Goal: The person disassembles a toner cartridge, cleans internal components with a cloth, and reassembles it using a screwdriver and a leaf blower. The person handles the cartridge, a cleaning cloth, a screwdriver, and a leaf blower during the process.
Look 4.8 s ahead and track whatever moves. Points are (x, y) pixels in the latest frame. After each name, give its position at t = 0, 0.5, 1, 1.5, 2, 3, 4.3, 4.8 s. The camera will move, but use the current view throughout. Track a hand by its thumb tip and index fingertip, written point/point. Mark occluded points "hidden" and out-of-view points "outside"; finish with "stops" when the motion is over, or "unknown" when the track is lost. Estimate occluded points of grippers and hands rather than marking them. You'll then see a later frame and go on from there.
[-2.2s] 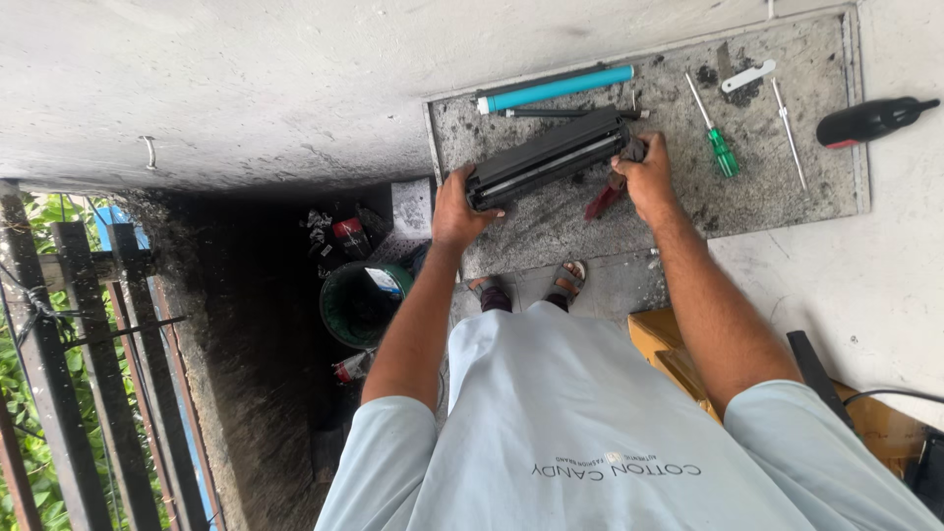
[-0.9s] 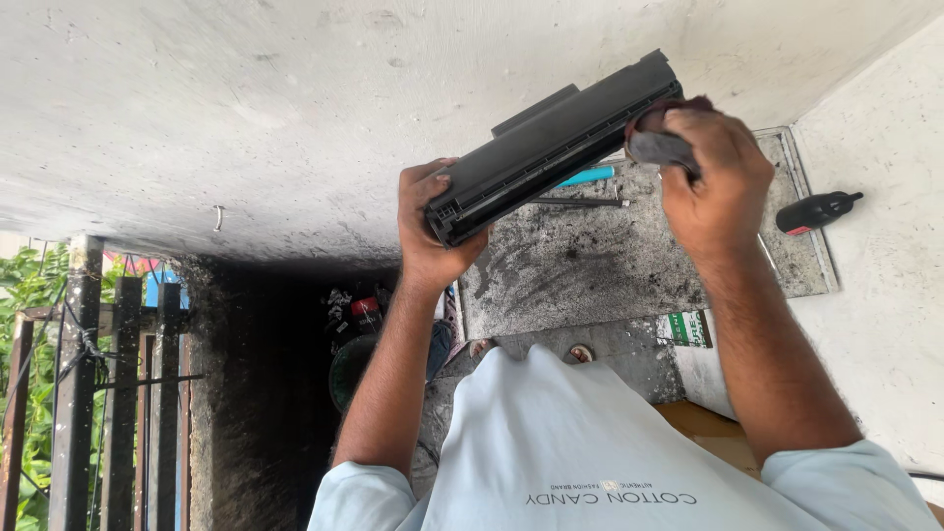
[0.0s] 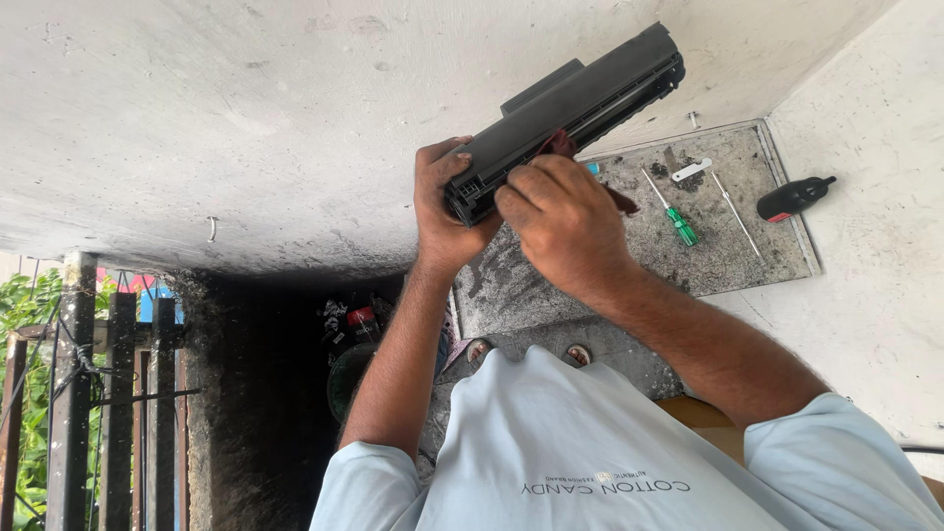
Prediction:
black toner cartridge: (563, 125) (455, 127) (377, 115) (588, 173) (486, 60) (463, 223) (517, 233) (536, 242)
dark red cleaning cloth: (572, 156) (613, 194) (595, 245) stops
dark grey magnetic roller: (541, 189) (541, 189) (541, 189) (541, 189) (541, 189) (555, 197) (582, 193) (575, 197)
left hand: (504, 192)/(469, 153) (456, 193)/(412, 156) (454, 217)/(394, 177) (459, 312)/(360, 239) (462, 217)/(384, 163) (453, 309)/(414, 278) (490, 289)/(472, 231) (446, 273)/(456, 220)
right hand: (513, 196)/(506, 190) (618, 207)/(616, 197) (595, 225)/(598, 206) (628, 249)/(628, 241) (621, 248)/(623, 237) (613, 212)/(614, 206) (681, 224)/(687, 223) (674, 228)/(680, 228)

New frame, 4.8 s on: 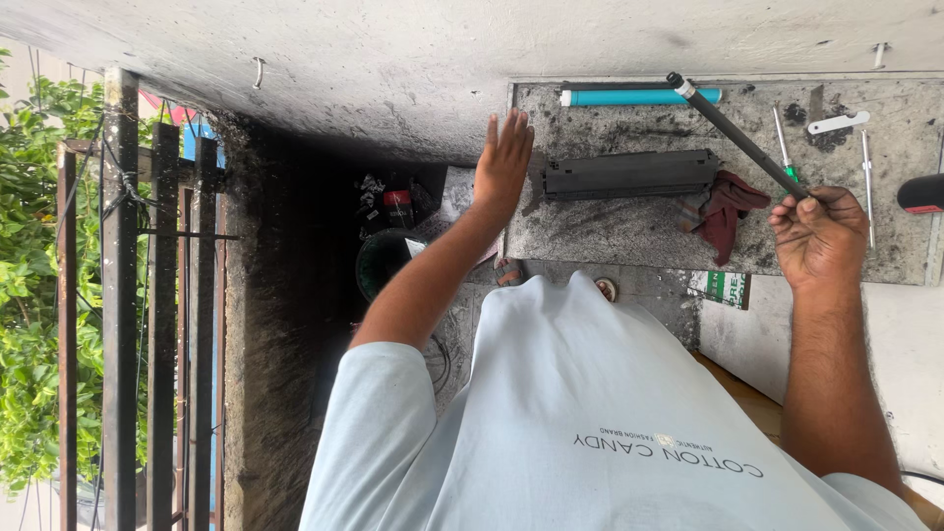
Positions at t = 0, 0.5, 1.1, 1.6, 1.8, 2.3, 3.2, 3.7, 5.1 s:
dark grey magnetic roller: (742, 139) (697, 151) (943, 260) hidden hidden (768, 175) (746, 297) (712, 248) (672, 199)
left hand: (503, 186)/(533, 126) (572, 98)/(567, 67) (384, 163)/(392, 148) (605, 434)/(584, 424) (583, 225)/(583, 207) (499, 177)/(504, 153) (577, 221)/(586, 217) (545, 211)/(558, 216) (597, 185)/(610, 176)
right hand: (802, 200)/(812, 203) (762, 200)/(773, 192) outside outside outside (894, 188)/(896, 171) (721, 415)/(818, 332) (736, 309)/(812, 249) (691, 203)/(721, 162)

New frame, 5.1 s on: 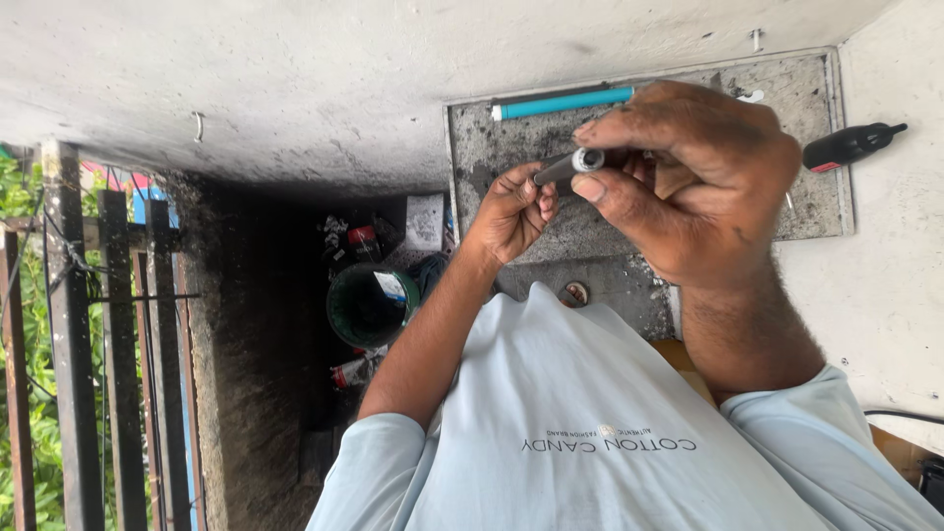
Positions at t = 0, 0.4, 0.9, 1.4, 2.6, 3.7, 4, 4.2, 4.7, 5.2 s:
black toner cartridge: (563, 186) (563, 186) (563, 186) (563, 186) (563, 186) (563, 186) (563, 186) (563, 186) (563, 186) (550, 165)
dark grey magnetic roller: (558, 170) (552, 151) (548, 150) (549, 153) (523, 157) (727, 470) (777, 197) (626, 152) (524, 210) (502, 204)
left hand: (533, 179)/(543, 168) (534, 185)/(544, 176) (536, 183)/(541, 174) (523, 178)/(537, 177) (447, 218)/(457, 221) (710, 485)/(653, 414) (528, 237)/(534, 217) (479, 195)/(486, 181) (442, 237)/(451, 239) (425, 235)/(434, 237)
right hand: (581, 172)/(597, 131) (572, 128)/(577, 90) (570, 128)/(570, 92) (573, 150)/(583, 111) (622, 171)/(638, 130) outside outside (778, 121)/(785, 112) (619, 179)/(620, 156) (613, 196)/(597, 151)

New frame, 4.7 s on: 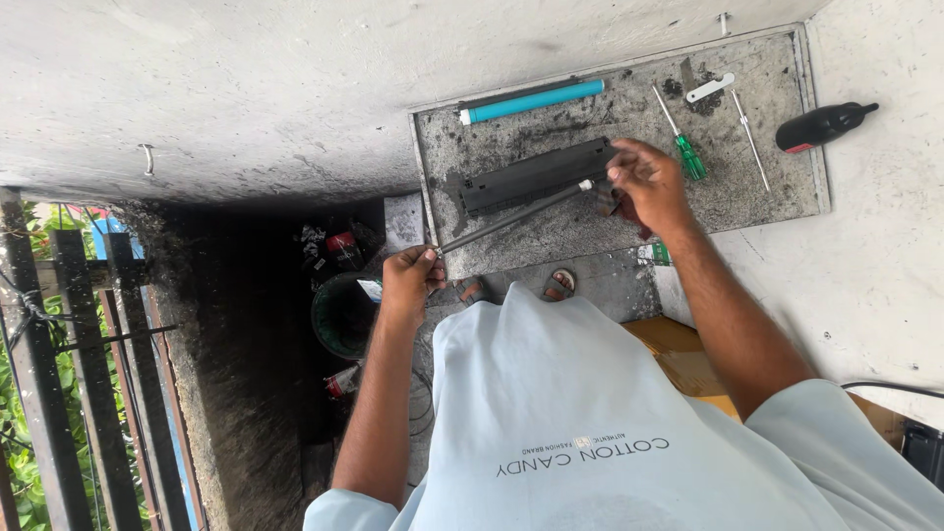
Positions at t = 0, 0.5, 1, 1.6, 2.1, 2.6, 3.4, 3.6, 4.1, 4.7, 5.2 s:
black toner cartridge: (535, 176) (540, 176) (556, 171) (548, 176) (542, 172) (564, 162) (593, 143) (586, 141) (589, 136) (588, 151) (577, 156)
dark grey magnetic roller: (515, 217) (491, 213) (505, 205) (515, 198) (515, 202) (510, 205) (504, 204) (477, 200) (480, 202) (518, 190) (526, 187)
left hand: (432, 252)/(442, 253) (414, 252)/(424, 252) (432, 257)/(443, 253) (450, 254)/(459, 250) (455, 259)/(462, 257) (439, 254)/(447, 252) (407, 205)/(417, 205) (396, 200)/(404, 199) (396, 194)/(404, 194) (390, 166)/(399, 168) (393, 162)/(400, 162)
right hand: (609, 177)/(608, 153) (603, 193)/(583, 148) (605, 176)/(600, 143) (593, 192)/(583, 159) (585, 195)/(584, 139) (599, 186)/(601, 129) (616, 202)/(660, 130) (609, 211)/(657, 137) (604, 209)/(657, 135) (615, 218)/(665, 144) (614, 225)/(663, 147)

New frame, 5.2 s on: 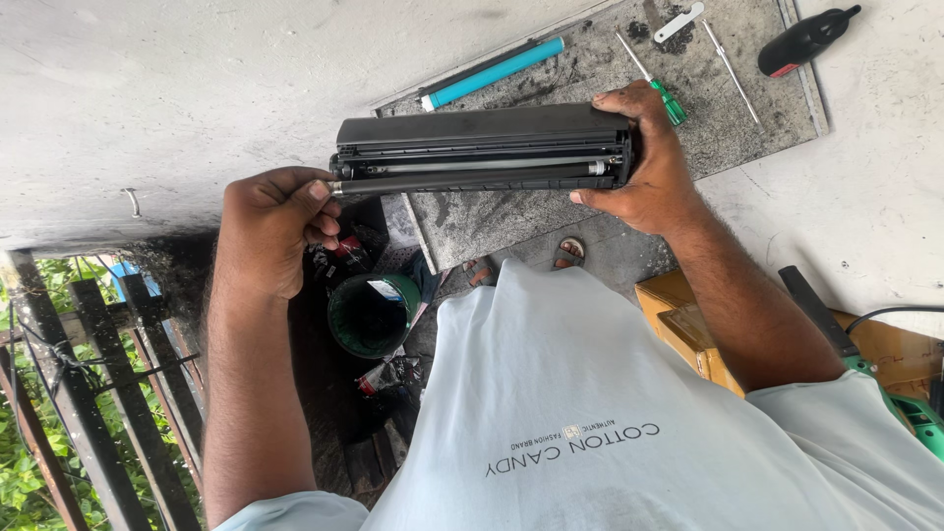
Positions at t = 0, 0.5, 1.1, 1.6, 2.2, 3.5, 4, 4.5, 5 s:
black toner cartridge: (484, 148) (472, 156) (476, 163) (479, 165) (492, 156) (476, 137) (552, 227) (545, 139) (534, 126)
dark grey magnetic roller: (468, 178) (459, 181) (479, 186) (480, 183) (482, 172) (482, 154) (574, 274) (551, 166) (543, 151)
left hand: (323, 183)/(333, 181) (311, 173)/(322, 177) (339, 201)/(345, 193) (342, 202)/(346, 189) (334, 196)/(333, 177) (371, 218)/(288, 111) (238, 449)/(237, 206) (320, 251)/(314, 128) (391, 246)/(347, 134)
right hand: (571, 198)/(598, 109) (559, 205)/(582, 115) (565, 207)/(590, 114) (570, 202)/(595, 110) (580, 191)/(599, 101) (577, 168)/(606, 64) (745, 218)/(775, 63) (676, 173)/(721, 28) (654, 151)/(687, 20)

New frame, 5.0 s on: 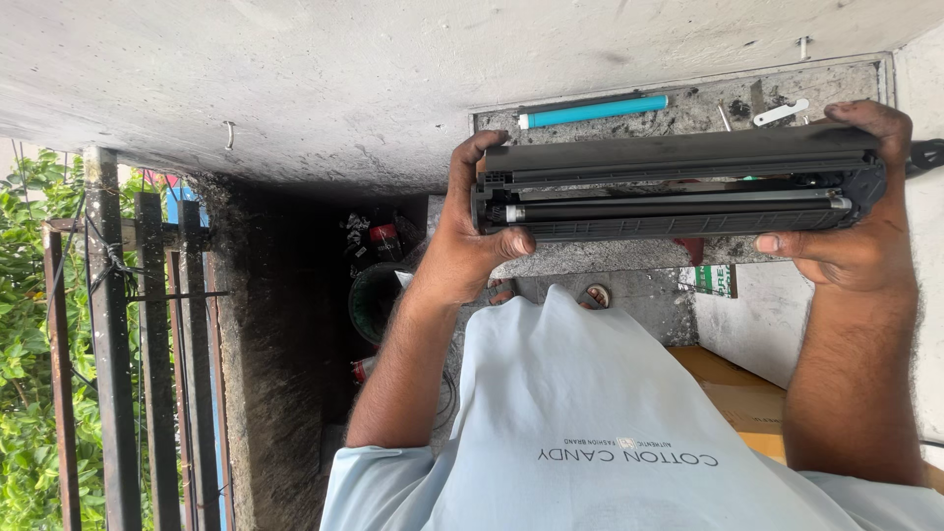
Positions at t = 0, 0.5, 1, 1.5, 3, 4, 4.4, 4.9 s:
black toner cartridge: (676, 183) (650, 166) (610, 204) (607, 204) (533, 161) (567, 144) (559, 127) (555, 110)
dark grey magnetic roller: (676, 208) (654, 185) (636, 212) (625, 216) (525, 168) (544, 155) (539, 141) (506, 98)
left hand: (530, 246)/(496, 133) (539, 234)/(512, 151) (557, 234)/(541, 180) (549, 240)/(544, 176) (423, 143)/(448, 65) (397, 122)/outside (404, 109)/outside (382, 53)/outside
right hand: (765, 242)/(840, 137) (745, 202)/(843, 97) (566, 238)/(554, 212) (550, 228)/(541, 211) (635, 274)/(713, 161) (702, 305)/(825, 156) (737, 249)/(806, 128) (725, 267)/(831, 114)

